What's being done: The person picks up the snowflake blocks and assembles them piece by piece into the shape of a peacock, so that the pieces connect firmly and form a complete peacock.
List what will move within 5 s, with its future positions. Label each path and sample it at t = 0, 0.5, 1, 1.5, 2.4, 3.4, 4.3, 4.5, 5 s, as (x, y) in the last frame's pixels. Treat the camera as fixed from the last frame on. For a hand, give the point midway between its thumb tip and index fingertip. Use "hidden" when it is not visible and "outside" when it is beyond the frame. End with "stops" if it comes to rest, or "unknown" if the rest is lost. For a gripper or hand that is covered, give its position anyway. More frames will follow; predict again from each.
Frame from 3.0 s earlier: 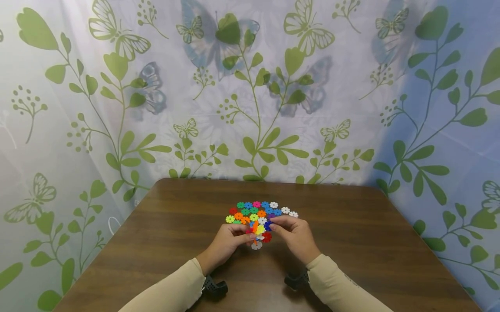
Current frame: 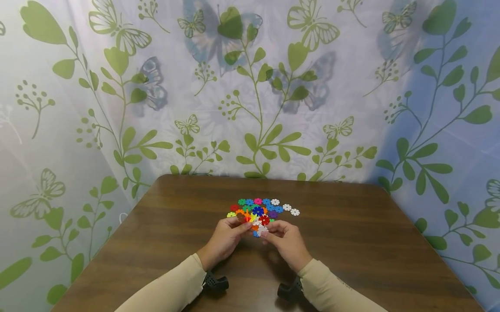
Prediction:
white snowflake block: (295, 211) (295, 211) (295, 211) (295, 211) (295, 211) hidden (296, 220) (295, 223) (289, 221)
right hand: (265, 233) (267, 231) (266, 231) (267, 231) (266, 233) (287, 219) (300, 225) (299, 226) (292, 219)

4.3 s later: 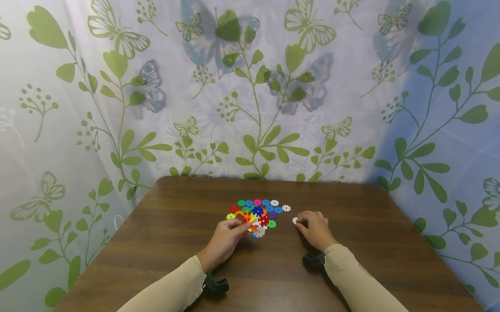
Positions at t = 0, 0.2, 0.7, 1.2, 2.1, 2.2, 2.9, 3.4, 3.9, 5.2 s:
multicolored snowflake block assembly: (253, 218) (254, 219) (255, 220) (257, 222) (259, 225) (259, 225) stops
white snowflake block: (259, 231) (259, 233) (259, 236) (260, 239) (259, 242) (259, 243) (259, 244) (260, 244) (259, 243) (260, 247)
white snowflake block: (295, 220) (294, 224) (288, 221) (281, 215) (277, 211) (275, 211) (262, 209) (260, 212) stops
left hand: (254, 225) (254, 225) (255, 224) (257, 228) (258, 229) (259, 229) (260, 231) stops
right hand: (299, 225) (298, 227) (291, 220) (286, 212) (283, 210) (281, 209) (266, 207) (264, 210) (264, 210) (264, 215)

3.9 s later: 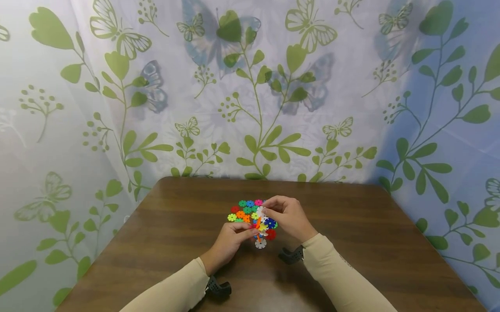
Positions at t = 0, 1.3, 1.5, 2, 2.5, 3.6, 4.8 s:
white snowflake block: (288, 208) (288, 208) (288, 208) (288, 208) (288, 208) (289, 216) (259, 211)
right hand: (265, 210) (265, 215) (266, 215) (265, 214) (287, 196) (290, 219) (260, 211)

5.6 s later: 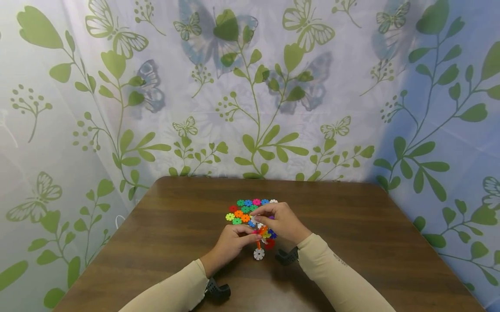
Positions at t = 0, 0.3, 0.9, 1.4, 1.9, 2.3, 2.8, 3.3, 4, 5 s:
multicolored snowflake block assembly: (263, 233) (265, 235) (266, 235) (254, 219) (249, 216) (247, 215) (246, 213) (245, 212) (244, 212) (237, 207)
white snowflake block: (260, 226) (262, 228) (262, 228) (255, 209) (249, 204) (247, 203) (244, 202) (239, 200) (238, 200) (231, 195)
white snowflake block: (253, 219) (253, 221) (254, 222) (244, 208) (237, 205) (235, 205) (233, 205) (228, 204) (228, 205) (221, 201)
green snowflake block: (271, 223) (271, 223) (271, 223) (271, 223) (271, 224) (270, 230) (267, 228) (255, 225) (252, 222) (244, 218)
left hand: (263, 238) (265, 240) (267, 240) (254, 224) (250, 220) (249, 219) (248, 218) (245, 215) (246, 216) (239, 212)
right hand: (257, 219) (257, 221) (258, 222) (272, 201) (275, 227) (276, 231) (269, 230) (259, 226) (256, 224) (262, 243)

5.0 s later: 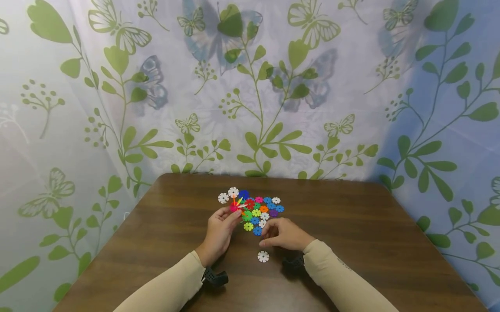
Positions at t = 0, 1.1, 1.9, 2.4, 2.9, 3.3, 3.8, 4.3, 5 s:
white snowflake block: (263, 257) (265, 222) (263, 222) (263, 222) (262, 222) (261, 222) (261, 222) (265, 225) (272, 231)
right hand: (265, 241) (270, 223) (267, 224) (267, 223) (266, 223) (265, 223) (265, 225) (275, 224) (273, 233)

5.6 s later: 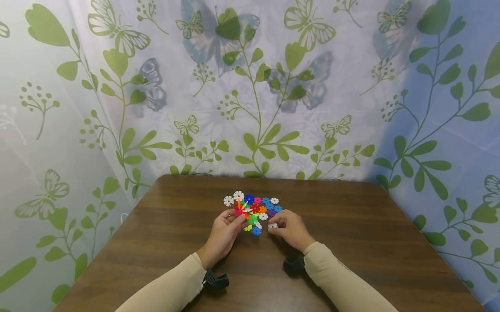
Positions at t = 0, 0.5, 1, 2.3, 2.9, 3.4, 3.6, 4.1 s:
white snowflake block: (273, 227) (263, 223) (262, 224) (259, 227) (259, 229) stops
light blue snowflake block: (278, 209) (278, 209) (278, 209) (278, 209) (278, 209) (279, 222) (284, 223) (273, 216)
purple snowflake block: (272, 213) (272, 213) (272, 213) (272, 213) (272, 213) (272, 223) stops
right hand: (273, 227) (265, 221) (265, 222) (277, 217) (281, 216) (284, 224) (284, 225) (276, 217)

